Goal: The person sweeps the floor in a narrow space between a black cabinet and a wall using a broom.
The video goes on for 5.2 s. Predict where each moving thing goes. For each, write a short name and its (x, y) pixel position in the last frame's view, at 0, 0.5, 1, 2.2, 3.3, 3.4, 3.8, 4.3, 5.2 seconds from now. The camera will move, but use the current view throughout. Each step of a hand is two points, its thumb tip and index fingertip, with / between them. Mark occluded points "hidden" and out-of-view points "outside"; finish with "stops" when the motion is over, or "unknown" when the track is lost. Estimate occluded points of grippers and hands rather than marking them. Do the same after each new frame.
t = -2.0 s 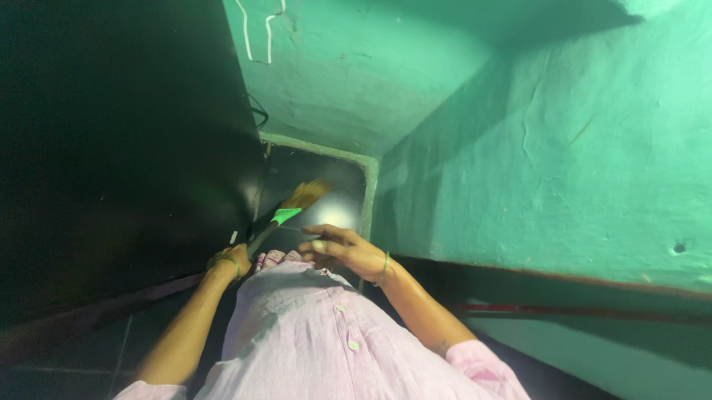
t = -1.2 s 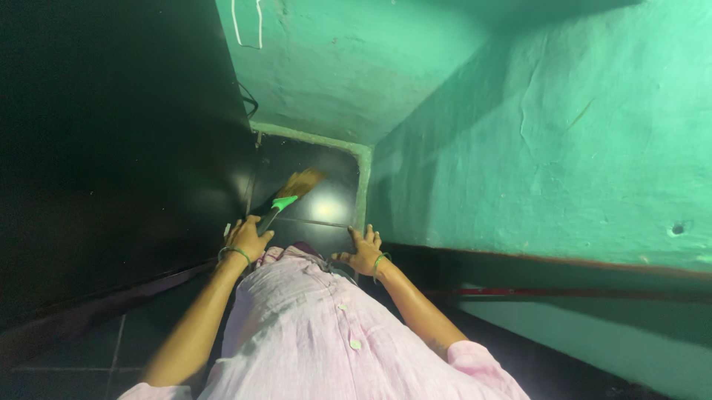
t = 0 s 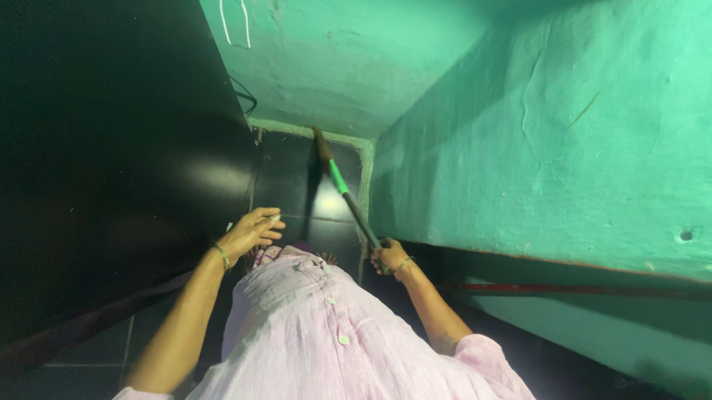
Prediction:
grass broom with green and black handle: (340, 183) (345, 225) (314, 163) (347, 232) (320, 208) (317, 188) (305, 202) (328, 211) (341, 193)
left hand: (276, 218)/(279, 212) (256, 185)/(278, 188) (185, 188)/(237, 165) (206, 183)/(254, 172) (207, 183)/(245, 180) (208, 184)/(244, 181) (201, 188)/(235, 185) (214, 186)/(244, 184) (199, 158)/(294, 147)
right hand: (375, 252)/(375, 248) (382, 279)/(380, 264) (355, 235)/(358, 216) (398, 277)/(393, 259) (390, 263)/(384, 240) (386, 249)/(382, 227) (360, 250)/(356, 236) (401, 258)/(394, 237) (405, 263)/(404, 245)

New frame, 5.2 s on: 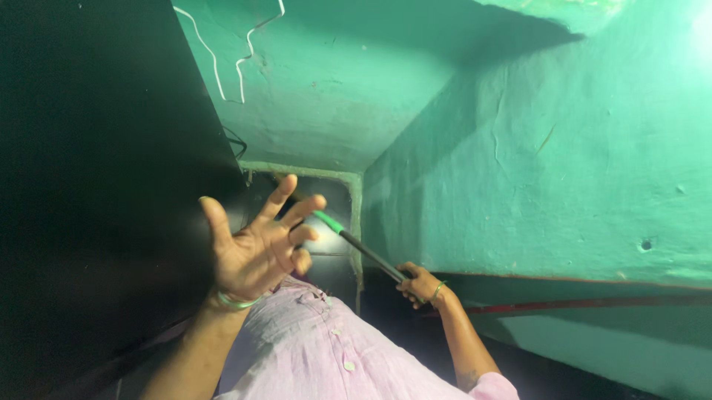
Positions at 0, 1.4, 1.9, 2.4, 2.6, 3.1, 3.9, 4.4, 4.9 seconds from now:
grass broom with green and black handle: (334, 226) (368, 213) (315, 260) (296, 244) (345, 302) (364, 212) (309, 213) (360, 302) (355, 218)
left hand: (202, 201)/(290, 187) (235, 232)/(250, 246) (233, 237)/(247, 245) (228, 245)/(247, 246) (231, 242)/(249, 243) (239, 243)/(254, 244) (241, 243)/(257, 246) (235, 248)/(252, 249) (240, 245)/(258, 245)
right hand: (400, 291)/(398, 273) (390, 278)/(391, 265) (391, 305)/(383, 282) (346, 286)/(346, 277) (366, 312)/(355, 295) (383, 281)/(388, 263) (362, 271)/(361, 254) (369, 310)/(360, 293) (384, 277)/(385, 258)

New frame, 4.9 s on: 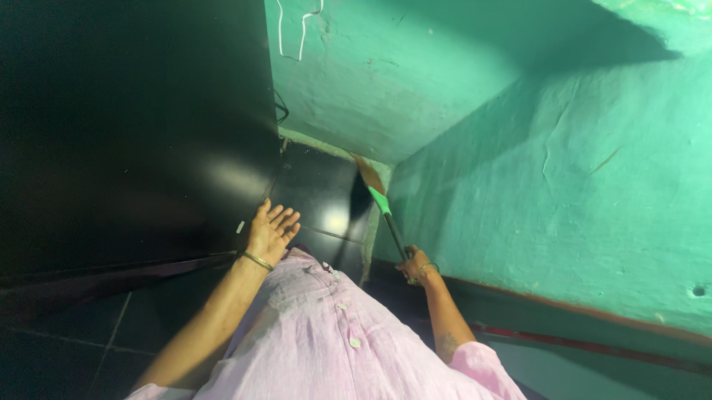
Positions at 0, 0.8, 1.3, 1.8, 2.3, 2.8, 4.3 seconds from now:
grass broom with green and black handle: (382, 203) (342, 181) (357, 198) (370, 212) (336, 245) (377, 219) (330, 196)
right hand: (397, 268)/(402, 251) (385, 256)/(386, 234) (366, 295)/(359, 282) (395, 282)/(398, 266) (394, 305)/(392, 283) (397, 277)/(402, 265) (394, 262)/(392, 243)

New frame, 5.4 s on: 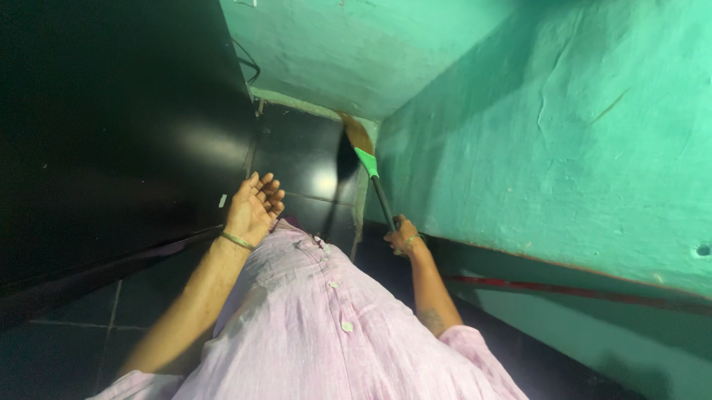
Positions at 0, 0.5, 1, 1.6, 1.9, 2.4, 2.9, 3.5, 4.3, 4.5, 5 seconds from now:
grass broom with green and black handle: (369, 167) (313, 209) (276, 136) (283, 155) (292, 130) (295, 210) (332, 144) (296, 220) (273, 210) (294, 209) (338, 147)
left hand: (255, 176)/(270, 178) (281, 175)/(295, 180) (287, 198)/(278, 177) (250, 231)/(248, 208) (264, 206)/(258, 198) (229, 265)/(226, 259) (289, 207)/(284, 198) (233, 262)/(229, 260) (221, 267)/(214, 270) (223, 253)/(220, 250) (298, 212)/(289, 195)
right hand: (386, 238)/(392, 219) (379, 256)/(371, 242) (324, 215)/(312, 206) (325, 210)/(315, 205) (333, 214)/(324, 209) (341, 216)/(334, 210) (371, 225)/(364, 217) (334, 205)/(315, 191) (359, 223)/(351, 217) (353, 227)/(346, 221) (349, 234)/(343, 226)

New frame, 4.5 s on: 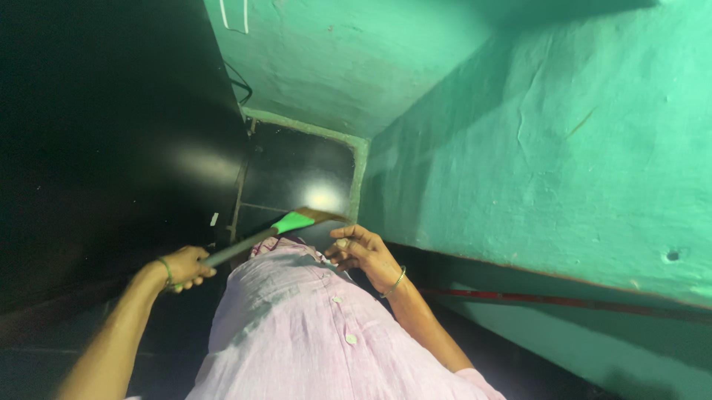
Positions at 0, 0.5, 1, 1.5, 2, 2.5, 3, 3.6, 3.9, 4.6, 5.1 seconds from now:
grass broom with green and black handle: (285, 226) (327, 164) (299, 245) (261, 170) (272, 208) (289, 151) (279, 203) (317, 185) (300, 239) (261, 187) (324, 178)
left hand: (214, 272)/(211, 269) (288, 229)/(280, 212) (233, 277)/(226, 280) (247, 238)/(236, 242) (228, 264)/(220, 269) (257, 230)/(249, 226) (223, 265)/(216, 267) (272, 237)/(271, 226) (240, 279)/(234, 283) (232, 253)/(226, 250) (262, 238)/(256, 239)
right hand: (342, 241)/(335, 236) (338, 248)/(332, 241) (351, 223)/(334, 216) (336, 232)/(320, 231) (340, 212)/(319, 210) (372, 223)/(354, 191) (338, 240)/(331, 231) (335, 248)/(327, 241) (332, 241)/(324, 235) (331, 244)/(325, 237) (335, 251)/(328, 244)

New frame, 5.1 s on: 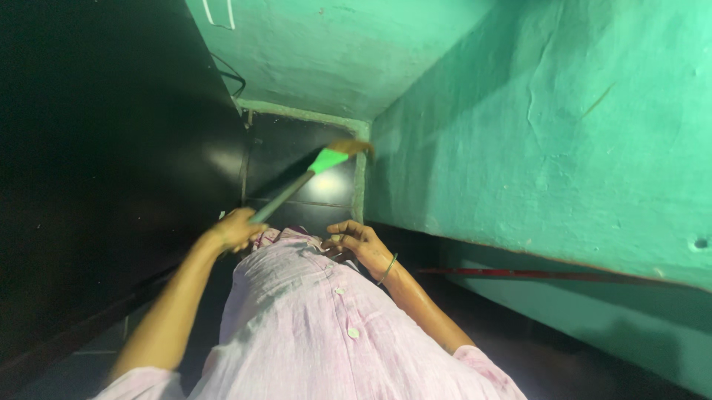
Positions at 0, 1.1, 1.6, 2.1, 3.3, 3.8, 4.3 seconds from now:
grass broom with green and black handle: (322, 164) (315, 143) (319, 202) (343, 148) (314, 219) (325, 190) (322, 237)
left hand: (264, 229)/(259, 230) (275, 209)/(270, 191) (268, 232)/(280, 232) (345, 234)/(356, 228) (281, 285)/(289, 290) (265, 379)/(278, 369) (285, 258)/(293, 237)
right hand: (337, 238)/(330, 231) (351, 238)/(344, 231) (343, 235)/(335, 232) (355, 208)/(348, 212) (366, 263)/(364, 244) (385, 256)/(379, 233) (384, 282)/(377, 259)

